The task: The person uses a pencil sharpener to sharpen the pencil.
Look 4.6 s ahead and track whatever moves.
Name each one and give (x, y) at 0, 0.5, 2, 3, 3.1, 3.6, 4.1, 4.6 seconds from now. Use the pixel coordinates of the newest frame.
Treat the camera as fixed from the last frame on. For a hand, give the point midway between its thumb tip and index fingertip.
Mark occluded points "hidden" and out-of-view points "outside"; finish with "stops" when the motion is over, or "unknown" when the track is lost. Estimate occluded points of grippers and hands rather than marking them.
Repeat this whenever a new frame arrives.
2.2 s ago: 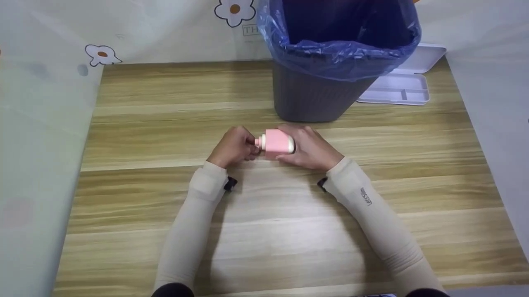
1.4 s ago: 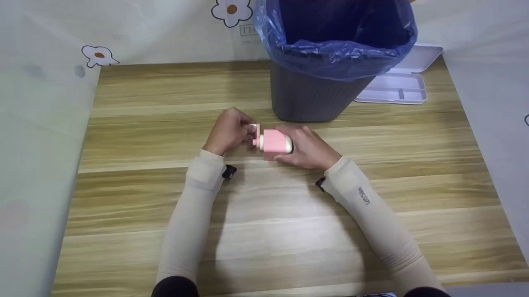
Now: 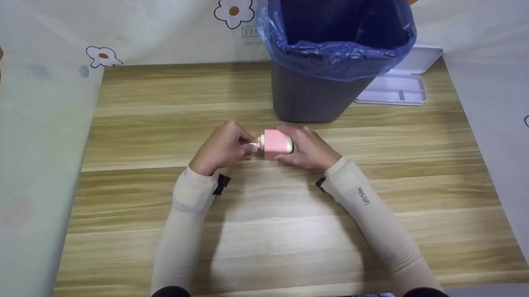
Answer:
left hand: (253, 153) (252, 166) (253, 131) (252, 160) (251, 166) (255, 158) (267, 141) (272, 143)
right hand: (272, 149) (272, 148) (272, 148) (272, 149) (272, 149) (271, 150) (270, 148) (290, 145)

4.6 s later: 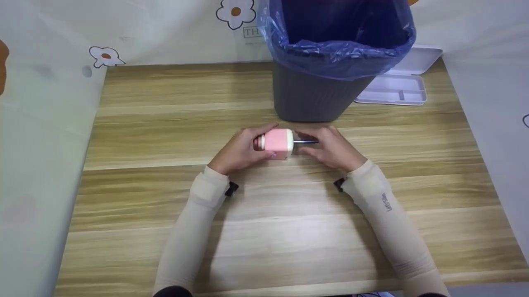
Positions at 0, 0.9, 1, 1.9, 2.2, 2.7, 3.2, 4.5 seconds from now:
dark blue pencil: (308, 142) (307, 141) (308, 141) (330, 139) (333, 135) (342, 132) (364, 124) (388, 78)
right hand: (291, 144) (298, 146) (299, 146) (329, 144) (330, 141) (337, 138) (361, 129) (393, 84)

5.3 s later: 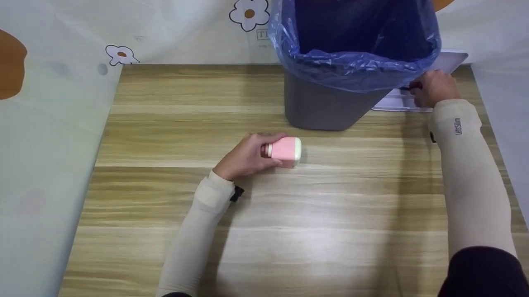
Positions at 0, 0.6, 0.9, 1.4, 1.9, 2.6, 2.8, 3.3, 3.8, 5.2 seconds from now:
pink and white pencil sharpener: (285, 150) (285, 150) (289, 145) (302, 151) (307, 155) (305, 159) (305, 159) (296, 155) stops
clear orange shavings drawer: hidden hidden hidden (330, 164) (333, 167) (333, 169) (333, 169) (331, 160) (357, 139) (364, 7)
left hand: (282, 152) (281, 152) (283, 148) (293, 154) (297, 158) (297, 162) (298, 162) (286, 157) (283, 153) (284, 154)
right hand: (409, 91) (411, 93) (394, 110) (323, 159) (321, 164) (319, 170) (321, 171) (335, 165) (365, 142) (381, 2)

